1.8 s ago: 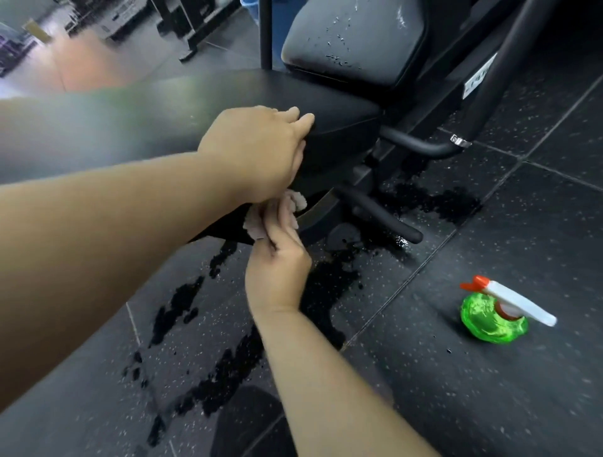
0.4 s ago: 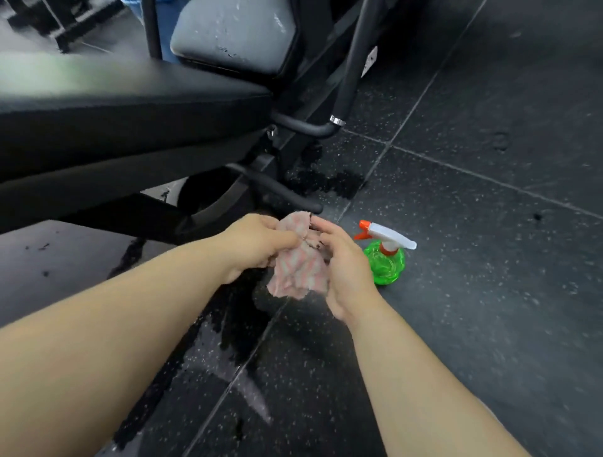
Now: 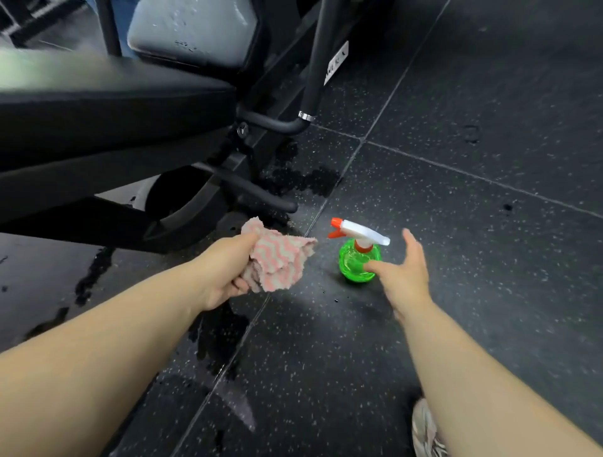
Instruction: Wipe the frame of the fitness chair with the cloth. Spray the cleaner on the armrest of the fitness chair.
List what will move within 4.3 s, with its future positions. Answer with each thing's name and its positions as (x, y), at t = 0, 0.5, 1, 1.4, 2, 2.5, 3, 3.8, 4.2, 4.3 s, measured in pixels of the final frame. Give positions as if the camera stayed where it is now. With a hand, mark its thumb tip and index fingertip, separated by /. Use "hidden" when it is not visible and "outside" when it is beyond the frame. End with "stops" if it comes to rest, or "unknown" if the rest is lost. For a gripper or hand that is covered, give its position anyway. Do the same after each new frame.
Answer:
pink striped cloth: (277, 256) (232, 243) (196, 162) outside outside outside outside (305, 85) (328, 132) (326, 125)
green spray bottle: (359, 256) (318, 267) (293, 202) (347, 69) (229, 26) (216, 38) (255, 47) (358, 167) (367, 187) (365, 189)
left hand: (265, 232)/(272, 258) (228, 245)/(244, 228) (224, 167)/(205, 138) outside outside outside outside (307, 96)/(310, 81) (313, 138)/(332, 127) (310, 128)/(330, 111)
right hand: (366, 264)/(402, 230) (308, 216)/(319, 225) (276, 131)/(275, 124) outside outside outside outside/(198, 16) (355, 154)/(360, 137) (368, 186)/(371, 173) (369, 178)/(388, 169)

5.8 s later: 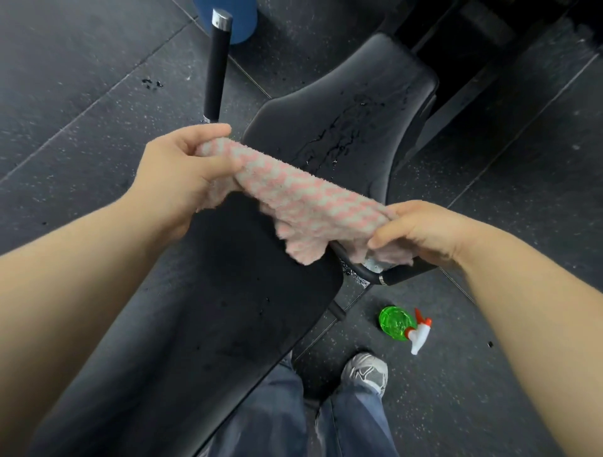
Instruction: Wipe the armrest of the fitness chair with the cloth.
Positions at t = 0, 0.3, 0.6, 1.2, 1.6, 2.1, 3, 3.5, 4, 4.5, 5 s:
pink striped cloth: (306, 203) (311, 177) (294, 200) (289, 198) (308, 204) (334, 188) (310, 133) (307, 144) (336, 118) (353, 85) (382, 31)
left hand: (240, 159)/(236, 128) (228, 167)/(226, 145) (210, 180)/(212, 168) (202, 177)/(202, 180) (300, 209)/(309, 204) (327, 164)/(340, 156) (356, 150)/(358, 116) (270, 146)/(261, 102) (312, 153)/(302, 102) (312, 169)/(292, 101) (310, 170)/(282, 108)
right hand: (366, 253)/(359, 246) (394, 175)/(391, 164) (380, 204)/(380, 174) (373, 196)/(380, 213) (319, 214)/(306, 215) (407, 183)/(390, 180) (421, 59)/(427, 41) (314, 158)/(309, 133) (350, 151)/(340, 123) (366, 121)/(357, 94) (400, 42)/(386, 20)

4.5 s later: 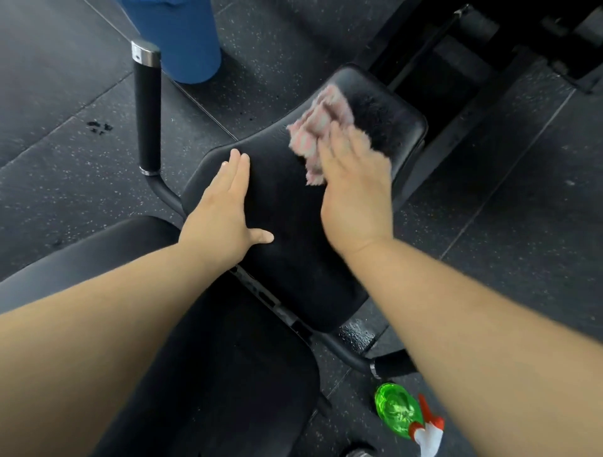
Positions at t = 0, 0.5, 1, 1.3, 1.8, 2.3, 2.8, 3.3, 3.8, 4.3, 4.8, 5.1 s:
pink striped cloth: (318, 129) (351, 64) (367, 62) (317, 105) (325, 166) (344, 183) (318, 264) (273, 305) (363, 316) (300, 261) (213, 195) (223, 208)
left hand: (272, 234)/(240, 150) (270, 235)/(230, 158) (270, 234)/(229, 157) (270, 235)/(230, 156) (265, 234)/(229, 157) (266, 227)/(232, 156) (269, 226)/(235, 161) (258, 245)/(248, 192) (356, 312)/(366, 284) (304, 271)/(304, 242) (195, 200)/(190, 178) (201, 224)/(212, 199)
right hand: (338, 174)/(325, 140) (374, 76)/(355, 51) (364, 94)/(353, 68) (329, 156)/(314, 129) (345, 212)/(322, 183) (360, 223)/(334, 197) (342, 300)/(311, 268) (304, 332)/(265, 316) (400, 271)/(390, 260) (360, 256)/(346, 228) (325, 235)/(311, 211) (324, 235)/(312, 212)

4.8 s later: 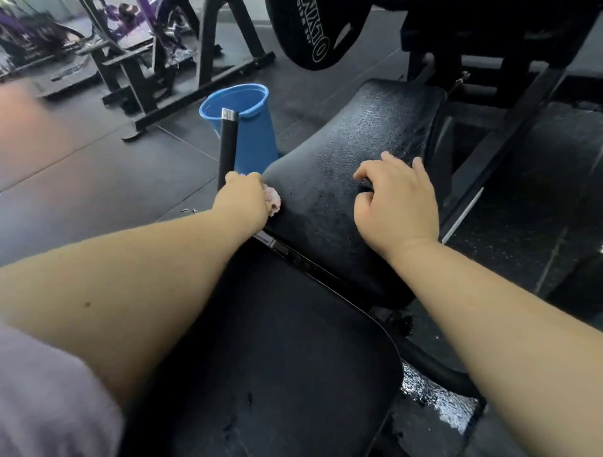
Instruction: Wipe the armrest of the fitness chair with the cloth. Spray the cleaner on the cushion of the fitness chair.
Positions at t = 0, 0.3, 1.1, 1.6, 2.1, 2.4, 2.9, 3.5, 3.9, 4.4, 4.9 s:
pink striped cloth: (270, 199) (279, 204) (280, 159) (293, 153) (315, 150) (317, 134) (336, 122) (398, 207) (513, 379) (548, 386) (385, 216)
left hand: (256, 201)/(253, 187) (261, 216)/(270, 201) (270, 154)/(278, 154) (286, 146)/(287, 150) (314, 145)/(319, 144) (317, 143)/(330, 132) (328, 131)/(345, 116) (404, 222)/(416, 209) (528, 364)/(512, 379) (571, 373)/(542, 375) (388, 175)/(382, 211)
right hand: (373, 194)/(356, 178) (373, 194)/(357, 179) (370, 200)/(357, 187) (372, 192)/(359, 180) (401, 182)/(387, 158) (406, 179)/(394, 152) (414, 175)/(408, 142) (495, 224)/(463, 198) outside outside/(586, 444) (460, 396)/(439, 370)

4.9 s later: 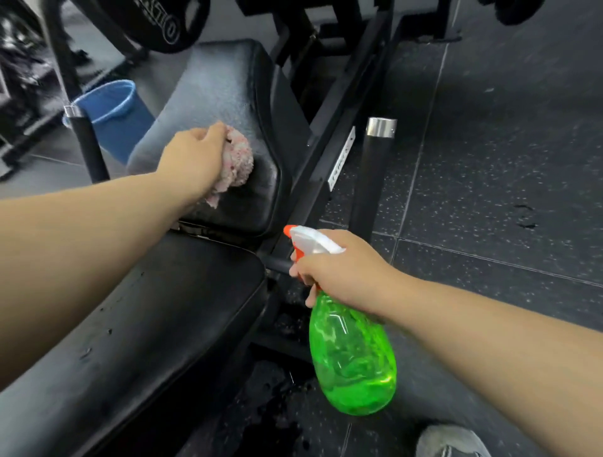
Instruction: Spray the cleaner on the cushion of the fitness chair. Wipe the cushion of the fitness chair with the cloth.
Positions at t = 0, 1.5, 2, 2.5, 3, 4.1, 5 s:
pink striped cloth: (233, 162) (86, 200) (276, 168) (413, 254) (412, 277) (277, 186) (278, 221)
green spray bottle: (350, 344) (196, 172) (346, 111) (486, 294) (455, 327) (426, 303) (426, 303)
left hand: (218, 124)/(230, 158) (59, 171)/(75, 194) (272, 132)/(272, 158) (420, 264)/(420, 223) (440, 275)/(420, 254) (237, 173)/(233, 136) (243, 181)/(237, 136)
right hand: (299, 273)/(291, 264) (145, 131)/(143, 143) (330, 40)/(318, 28) (454, 248)/(476, 227) (457, 310)/(454, 273) (292, 192)/(286, 191) (293, 231)/(285, 227)

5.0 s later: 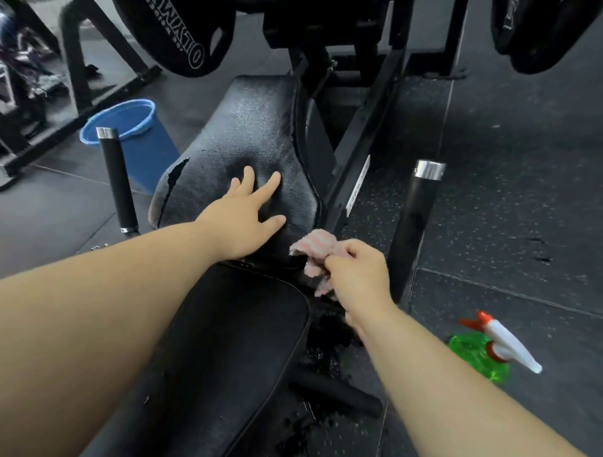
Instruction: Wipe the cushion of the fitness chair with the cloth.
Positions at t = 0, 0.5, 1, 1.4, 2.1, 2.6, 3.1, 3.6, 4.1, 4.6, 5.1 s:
pink striped cloth: (318, 254) (309, 278) (303, 279) (341, 211) (307, 113) (308, 137) (308, 131) (335, 203) (237, 72) (242, 72) (313, 77)
left hand: (283, 213)/(277, 167) (283, 215)/(277, 170) (283, 215)/(277, 170) (283, 214)/(275, 169) (290, 182)/(273, 130) (294, 182)/(270, 127) (291, 182)/(269, 127) (292, 183)/(266, 129) (288, 189)/(246, 107) (278, 164)/(249, 108) (278, 162)/(247, 107)
right hand: (332, 265)/(325, 260) (310, 284)/(304, 289) (313, 284)/(317, 272) (341, 225)/(333, 224) (322, 114)/(310, 108) (307, 146)/(307, 147) (311, 144)/(304, 130) (322, 198)/(323, 200) (250, 75)/(233, 84) (247, 73)/(230, 76) (303, 68)/(295, 78)

